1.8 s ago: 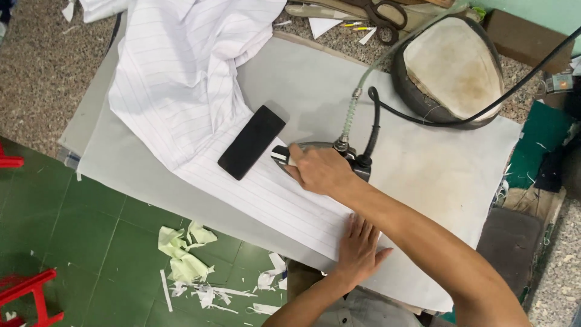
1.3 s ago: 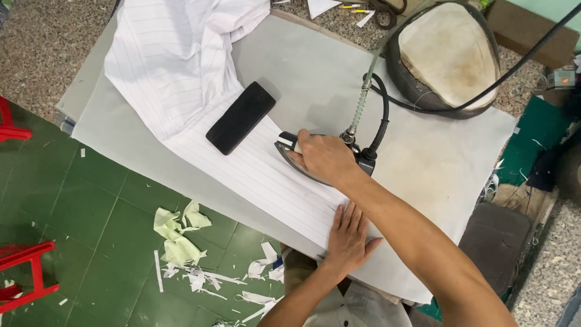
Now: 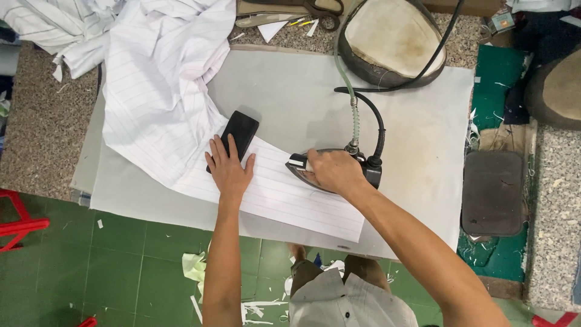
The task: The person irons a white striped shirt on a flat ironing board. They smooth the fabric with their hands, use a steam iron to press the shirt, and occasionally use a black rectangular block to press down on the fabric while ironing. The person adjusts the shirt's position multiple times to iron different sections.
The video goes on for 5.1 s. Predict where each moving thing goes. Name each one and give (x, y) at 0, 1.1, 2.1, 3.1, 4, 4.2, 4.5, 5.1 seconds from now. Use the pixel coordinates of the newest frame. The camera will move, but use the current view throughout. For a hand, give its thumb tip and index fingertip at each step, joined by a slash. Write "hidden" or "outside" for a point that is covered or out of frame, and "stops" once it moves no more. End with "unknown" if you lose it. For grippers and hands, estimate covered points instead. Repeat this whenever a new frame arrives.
steam iron: (336, 170) (373, 186) (445, 185) (436, 183) (425, 165) (429, 158) (427, 163) (332, 161)
black rectangular block: (234, 140) (252, 158) (362, 191) (353, 203) (237, 138) (231, 135) stops
left hand: (251, 152)/(229, 135) (255, 174)/(258, 144) (351, 202)/(376, 182) (368, 215)/(344, 193) (251, 145)/(243, 126) (316, 170)/(308, 148) (337, 194)/(325, 169) (286, 185)/(264, 169)
right hand: (311, 174)/(320, 167) (350, 188)/(356, 183) (431, 165)/(452, 160) (441, 179)/(444, 161) (426, 163)/(445, 139) (430, 196)/(443, 171) (437, 189)/(449, 165) (306, 172)/(305, 150)

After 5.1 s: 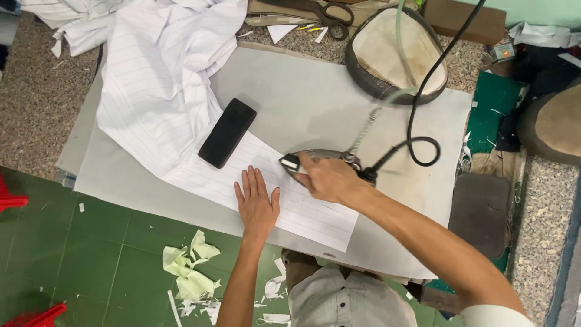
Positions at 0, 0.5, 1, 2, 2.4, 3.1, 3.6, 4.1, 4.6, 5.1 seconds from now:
steam iron: (327, 170) (336, 183) (410, 204) (425, 195) (426, 200) (317, 242) (230, 211) (347, 257) (475, 275) (498, 225)
black rectangular block: (227, 134) (227, 134) (227, 134) (336, 184) (335, 184) (335, 184) (335, 184) (335, 184) (338, 186) (392, 196)
left hand: (278, 189)/(258, 170) (276, 192)/(254, 176) (255, 169)/(231, 154) (335, 202)/(345, 183) (369, 279)/(363, 244) (220, 187)/(215, 167) (185, 178)/(185, 161) (204, 181)/(193, 162) (337, 203)/(341, 180) (399, 219)/(387, 196)
right hand: (300, 178)/(301, 156) (306, 186)/(319, 178) (391, 195)/(407, 189) (431, 232)/(446, 203) (425, 192)/(431, 182) (291, 246)/(304, 231) (197, 216)/(213, 206) (321, 265)/(335, 250) (474, 262)/(487, 256) (520, 211)/(537, 204)

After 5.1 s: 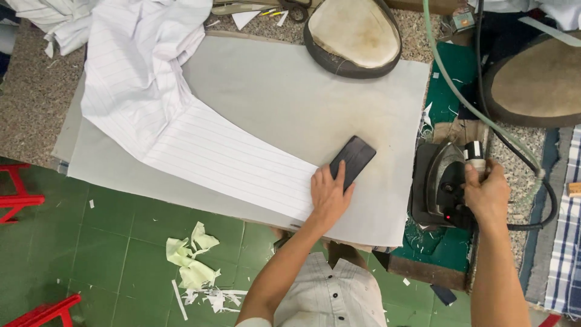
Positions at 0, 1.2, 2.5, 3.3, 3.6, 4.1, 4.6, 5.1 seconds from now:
steam iron: (454, 185) (447, 183) (447, 183) (456, 180) (454, 198) (292, 198) (199, 162) (194, 166)
black rectangular block: (350, 163) (370, 131) stops
white striped shirt: (154, 95) (148, 80) (169, 107) (165, 103) stops
left hand: (354, 184)/(342, 163) (130, 155)/(141, 144) (245, 187)/(246, 163) (363, 255)/(370, 228) (309, 221)/(306, 193) (209, 190)/(202, 173) (197, 180)/(186, 159) (193, 185)/(181, 161)
right hand: (469, 168)/(488, 161) (296, 198)/(295, 191) (308, 215)/(315, 201) (460, 176)/(480, 167) (460, 181)/(469, 184) (280, 196)/(296, 179) (183, 157)/(204, 152) (181, 158)/(199, 158)

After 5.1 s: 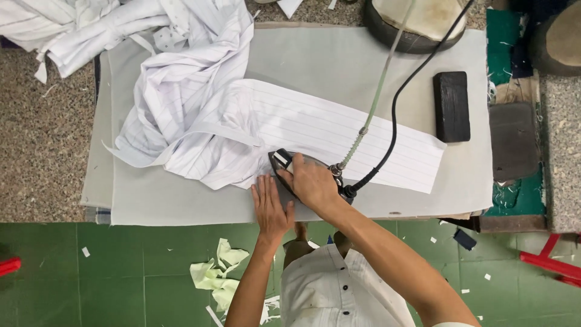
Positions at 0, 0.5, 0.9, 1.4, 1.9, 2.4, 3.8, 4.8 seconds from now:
steam iron: (307, 178) (322, 186) (300, 184) (315, 184) (391, 197) (463, 212) (511, 144) (511, 144)
white striped shirt: (222, 114) (222, 114) (222, 114) (222, 114) (222, 114) (222, 114) (227, 115) (173, 136)
left hand: (291, 199)/(273, 176) (283, 194)/(270, 172) (270, 202)/(259, 176) (286, 201)/(271, 176) (306, 191)/(293, 168) (337, 190)/(325, 164) (190, 122)/(208, 134) (44, 164)/(40, 156)
right hand: (282, 173)/(299, 168) (298, 173)/(315, 170) (272, 171)/(292, 172) (288, 176)/(306, 173) (383, 193)/(397, 186) (483, 208)/(489, 199) (417, 128)/(433, 107) (281, 22)/(288, 14)

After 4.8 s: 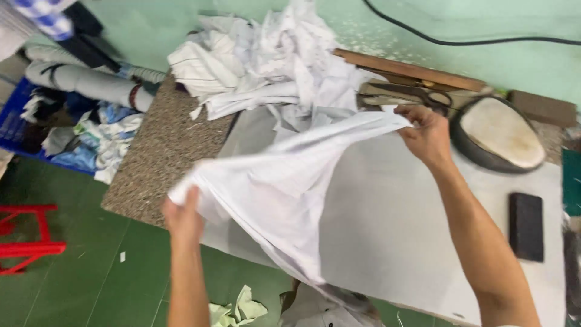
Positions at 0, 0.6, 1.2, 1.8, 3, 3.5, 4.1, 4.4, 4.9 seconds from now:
white striped shirt: (277, 186) (316, 135) (295, 173) (293, 175) (291, 173) (350, 87) (285, 161) (273, 160) (302, 163)
left hand: (191, 184)/(190, 177) (223, 162)/(216, 149) (294, 217)/(293, 214) (328, 207)/(331, 194) (243, 198)/(243, 196) unknown
right hand: (398, 130)/(407, 127) (575, 256)/(564, 242) (475, 239)/(488, 224) (495, 258)/(494, 257) (494, 252)/(487, 251) outside (473, 301)/(469, 303) (454, 321)/(454, 318) outside

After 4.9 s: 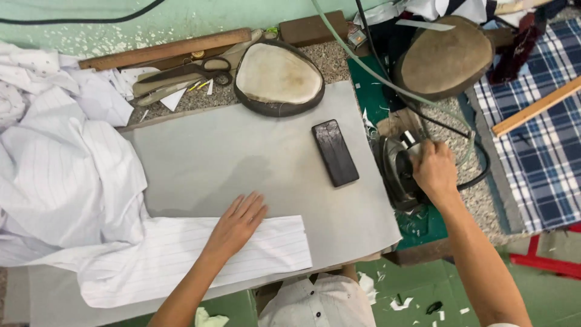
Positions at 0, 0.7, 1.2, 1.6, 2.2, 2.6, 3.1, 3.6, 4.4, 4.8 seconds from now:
steam iron: (409, 171) (411, 175) (338, 196) (341, 156) (346, 151) stops
black rectangular block: (335, 153) (262, 175) (205, 153) stops
white striped shirt: (104, 204) (100, 224) (100, 224) (100, 224) (100, 224) (100, 224) (100, 224) (100, 224) (115, 228) (114, 227)
left hand: (255, 221)/(262, 211) (281, 194)/(274, 176) (227, 167)/(213, 151) (201, 261)/(197, 241) (252, 249)/(226, 241) (280, 253)/(255, 241) (301, 273)/(284, 254) (300, 248)/(279, 233) (306, 255)/(283, 237) (304, 240)/(281, 226)
right hand: (412, 161)/(424, 145) (398, 163)/(407, 149) (328, 191)/(339, 175) (334, 151)/(348, 142) (297, 228)/(303, 214) (311, 212)/(320, 209) (317, 229)/(306, 225) (311, 233)/(305, 227) (305, 239)/(307, 235) (309, 239)/(306, 235)

